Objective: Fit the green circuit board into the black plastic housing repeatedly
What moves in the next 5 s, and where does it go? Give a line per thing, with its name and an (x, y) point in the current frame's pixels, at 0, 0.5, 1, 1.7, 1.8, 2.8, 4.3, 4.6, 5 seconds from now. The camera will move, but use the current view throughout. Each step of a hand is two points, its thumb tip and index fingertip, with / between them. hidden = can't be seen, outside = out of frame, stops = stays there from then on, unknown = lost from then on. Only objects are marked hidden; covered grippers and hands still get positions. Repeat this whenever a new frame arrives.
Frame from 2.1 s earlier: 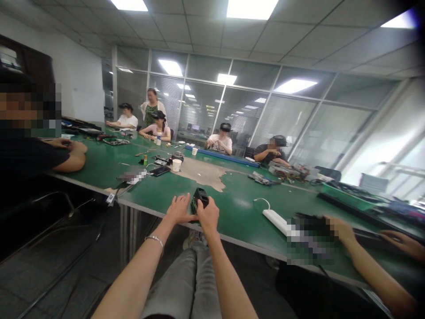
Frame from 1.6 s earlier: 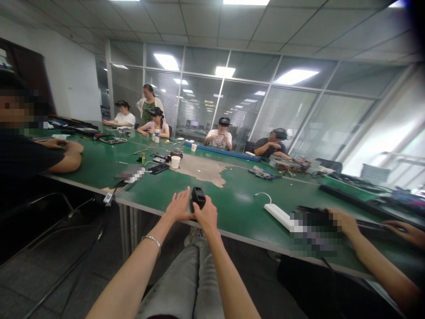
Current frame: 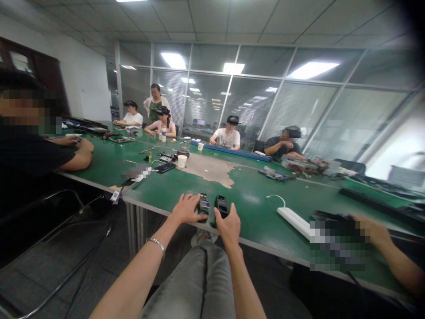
black plastic housing: (221, 206) (221, 209) (209, 197) (205, 200) (204, 202) (222, 207) (211, 194) (225, 205) (224, 207)
left hand: (207, 218)/(202, 195) (207, 217)/(202, 195) (205, 217)/(200, 191) (200, 216)/(198, 188) (199, 214)/(198, 188) (208, 216)/(202, 197) stops
right hand: (217, 209)/(233, 204) (221, 208)/(228, 205) (207, 200)/(210, 199) (199, 206)/(209, 202) (200, 206)/(206, 204) (219, 209)/(224, 206) (210, 198)/(213, 196) (222, 208)/(228, 205) (219, 212)/(234, 205)

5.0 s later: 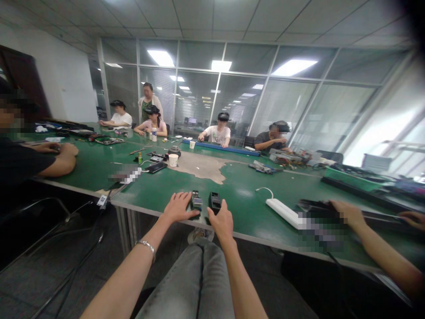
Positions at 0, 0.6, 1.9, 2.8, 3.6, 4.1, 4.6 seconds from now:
black plastic housing: (214, 203) (199, 194) (210, 196) (209, 196) (194, 198) (205, 190) (218, 204)
left hand: (199, 213)/(193, 193) (199, 216)/(189, 186) (198, 214)/(192, 191) (198, 213)/(193, 199) (191, 213)/(187, 185) (197, 212)/(191, 190) (198, 211)/(191, 193)
right hand: (210, 208)/(224, 200) (197, 197)/(201, 195) (207, 202)/(214, 197) (206, 201)/(211, 198) (190, 206)/(199, 202) (201, 196)/(211, 190) (213, 210)/(228, 204)

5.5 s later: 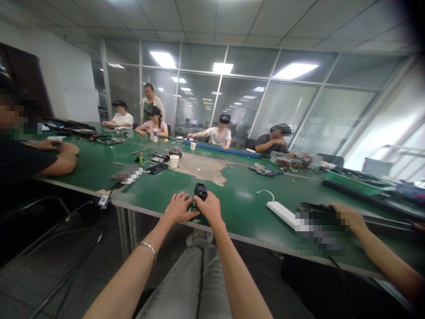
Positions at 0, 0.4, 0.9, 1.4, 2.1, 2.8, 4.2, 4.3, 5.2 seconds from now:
black plastic housing: (201, 193) (196, 199) (200, 196) (218, 207) (203, 196) (198, 200) (217, 206) (213, 198) (198, 199)
left hand: (199, 214)/(195, 200) (195, 214)/(190, 188) (198, 213)/(190, 188) (200, 214)/(195, 194) (200, 214)/(196, 201) (193, 214)/(191, 190) (200, 215)/(194, 198) (200, 215)/(195, 198) (196, 215)/(192, 192)
right hand: (198, 197)/(203, 197) (193, 207)/(200, 204) (199, 197)/(203, 195) (214, 213)/(228, 207) (201, 199)/(206, 197) (194, 208)/(207, 199) (215, 208)/(223, 204) (211, 203)/(218, 199) (195, 202)/(203, 201)

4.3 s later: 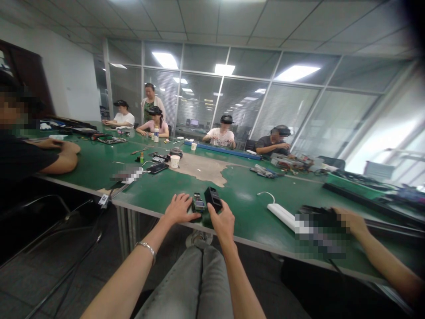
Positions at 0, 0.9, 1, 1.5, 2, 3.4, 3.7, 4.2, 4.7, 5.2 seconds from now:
black plastic housing: (213, 199) (198, 200) (197, 200) (199, 200) (219, 207) (198, 199) (198, 201) (201, 195) (213, 206) (214, 200)
left hand: (200, 217)/(195, 199) (196, 217)/(192, 193) (195, 216)/(192, 192) (197, 217)/(192, 192) (200, 216)/(194, 195) (196, 216)/(194, 199) (194, 217)/(192, 197) (199, 216)/(192, 190) (202, 214)/(195, 196) (201, 214)/(197, 204)
right hand: (211, 205)/(218, 200) (195, 203)/(203, 202) (194, 207)/(202, 205) (197, 203)/(201, 201) (217, 208)/(224, 206) (196, 202)/(204, 202) (193, 206)/(207, 201) (198, 199)/(206, 197) (210, 208)/(222, 205) (213, 202)/(219, 201)

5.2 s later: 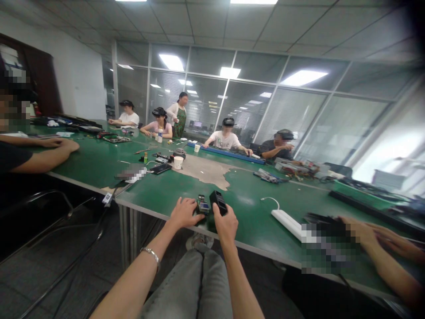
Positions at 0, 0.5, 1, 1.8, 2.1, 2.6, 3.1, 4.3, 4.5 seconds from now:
black plastic housing: (218, 203) (206, 197) (203, 203) (216, 201) (220, 210) (219, 210) (210, 199) (203, 204) (203, 204)
left hand: (205, 216)/(201, 206) (205, 216)/(202, 205) (199, 216)/(198, 198) (207, 219)/(199, 203) (207, 219)/(200, 202) (207, 218)/(199, 203) (206, 217)/(200, 206) (201, 217)/(197, 193) (198, 216)/(197, 193)
right hand: (217, 205)/(223, 205) (203, 200)/(211, 201) (200, 208)/(208, 209) (216, 203)/(222, 204) (219, 211)/(228, 210) (217, 215)/(226, 213) (210, 200)/(214, 202) (201, 209)/(210, 210) (200, 210)/(210, 208)

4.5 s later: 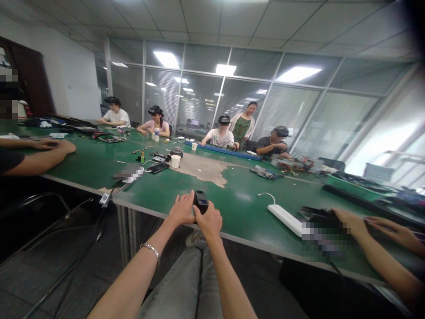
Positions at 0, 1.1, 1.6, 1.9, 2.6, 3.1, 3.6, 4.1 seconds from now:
black plastic housing: (201, 201) (213, 205) (209, 196) (202, 197) (200, 201) (216, 198) (216, 205) (205, 193)
left hand: (196, 213)/(195, 191) (204, 216)/(196, 193) (203, 215)/(197, 200) (201, 214)/(196, 200) (198, 215)/(194, 194) (204, 216)/(196, 195) stops
right hand: (198, 207)/(207, 205) (212, 210)/(222, 204) (209, 199)/(214, 199) (199, 200)/(206, 203) (198, 205)/(206, 205) (215, 201)/(221, 200) (215, 207)/(222, 206) (205, 196)/(209, 194)

